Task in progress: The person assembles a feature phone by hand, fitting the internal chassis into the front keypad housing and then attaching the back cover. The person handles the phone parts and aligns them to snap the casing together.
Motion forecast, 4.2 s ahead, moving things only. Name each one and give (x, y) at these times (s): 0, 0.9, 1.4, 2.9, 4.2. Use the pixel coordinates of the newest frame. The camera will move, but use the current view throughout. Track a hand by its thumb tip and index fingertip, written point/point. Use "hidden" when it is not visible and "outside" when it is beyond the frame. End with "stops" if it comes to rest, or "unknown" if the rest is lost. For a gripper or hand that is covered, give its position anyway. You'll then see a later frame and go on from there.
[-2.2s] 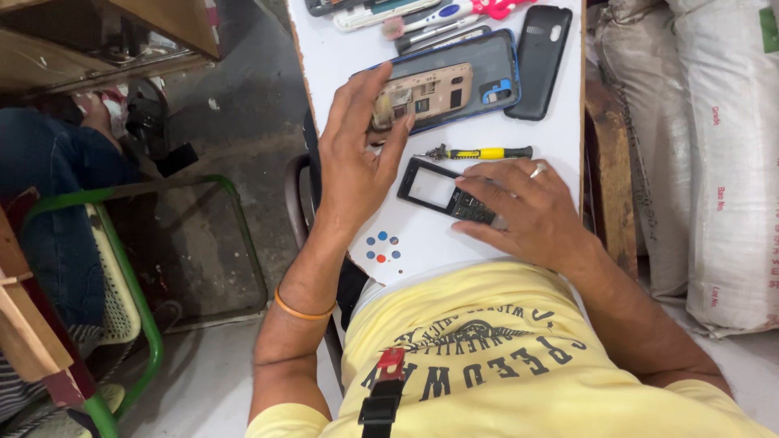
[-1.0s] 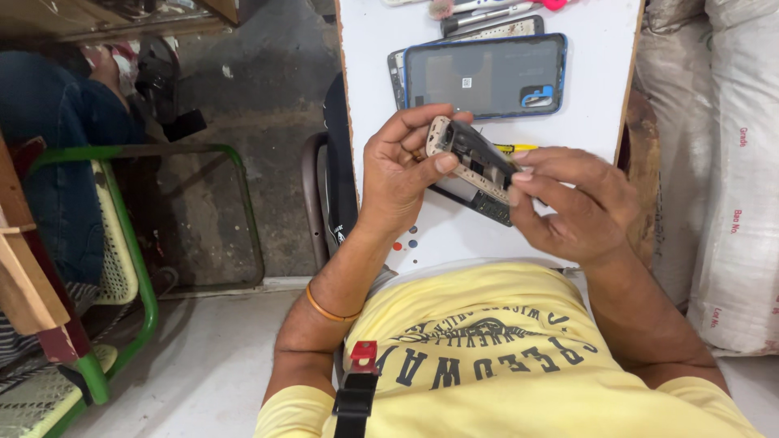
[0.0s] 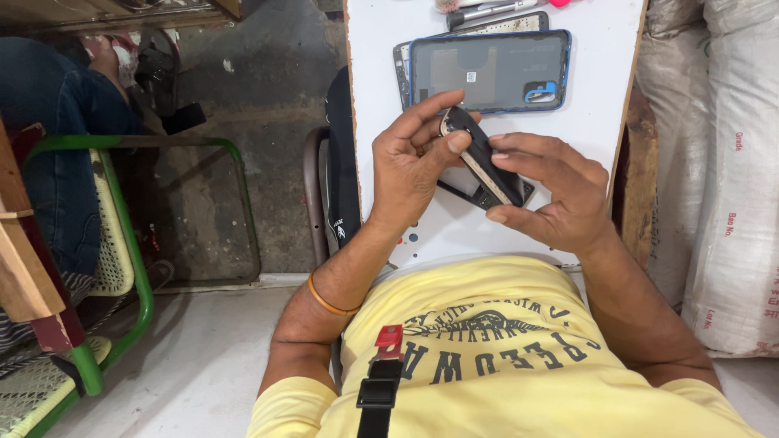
beige feature phone body with keypad: (480, 168) (486, 148) (493, 163) (491, 229) (488, 179)
black phone back cover: (486, 153) (496, 152) (502, 151) (499, 215) (460, 170)
left hand: (464, 138)/(458, 95) (449, 127)/(450, 104) (453, 179)/(447, 133) (490, 226)/(500, 194) (439, 176)/(400, 195)
right hand: (485, 208)/(501, 158) (505, 174)/(491, 134) (526, 178)/(545, 141) (493, 250)/(512, 209) (491, 211)/(521, 144)

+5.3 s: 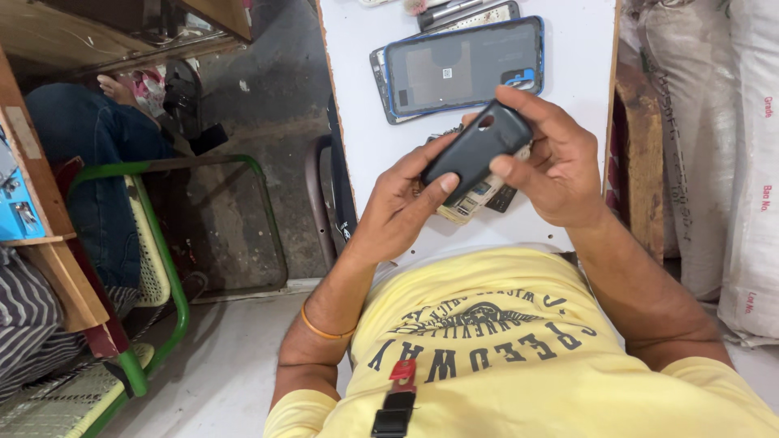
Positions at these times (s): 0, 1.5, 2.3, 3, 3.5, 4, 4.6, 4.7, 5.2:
beige feature phone body with keypad: (480, 190) (476, 158) (477, 168) (493, 176) (482, 164) (440, 174) (437, 184) (438, 184) (458, 189)
black phone back cover: (477, 152) (478, 153) (476, 165) (490, 165) (466, 163) (443, 161) (437, 173) (438, 173) (457, 178)
left hand: (455, 181)/(460, 137) (470, 188)/(460, 125) (441, 183)/(448, 139) (463, 195)/(468, 164) (450, 189)/(457, 163) (414, 184)/(407, 144) (396, 171)/(405, 155) (397, 174)/(404, 156) (443, 200)/(432, 173)
right hand: (497, 167)/(501, 98) (495, 150)/(497, 92) (526, 161)/(508, 109) (504, 181)/(508, 151) (477, 192)/(477, 167) (467, 200)/(470, 178) (462, 211)/(464, 167) (463, 207)/(465, 168) (487, 200)/(484, 171)

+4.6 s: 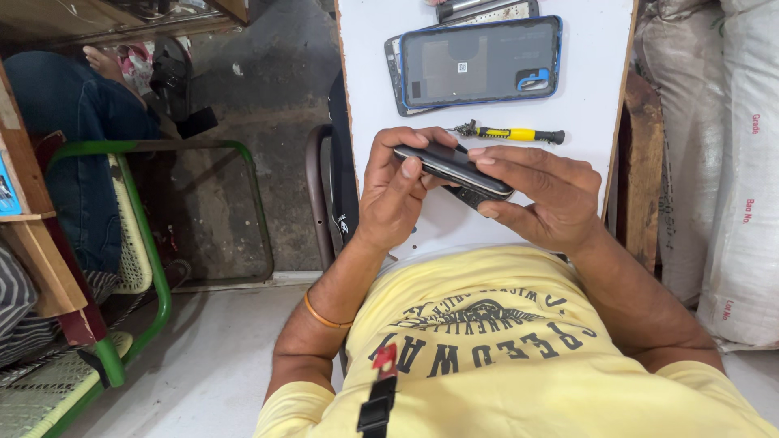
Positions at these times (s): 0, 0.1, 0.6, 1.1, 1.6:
beige feature phone body with keypad: (453, 176) (454, 177) (474, 182) (471, 173) (497, 144)
black phone back cover: (454, 165) (455, 166) (474, 171) (471, 163) (498, 135)
left hand: (412, 161)/(421, 146) (412, 165)/(420, 147) (456, 193)/(449, 165) (462, 184)/(450, 160) (451, 172)/(440, 133)
right hand: (477, 205)/(484, 160) (478, 201)/(484, 161) (504, 195)/(502, 166) (489, 183)/(495, 157) (537, 153)/(531, 124)

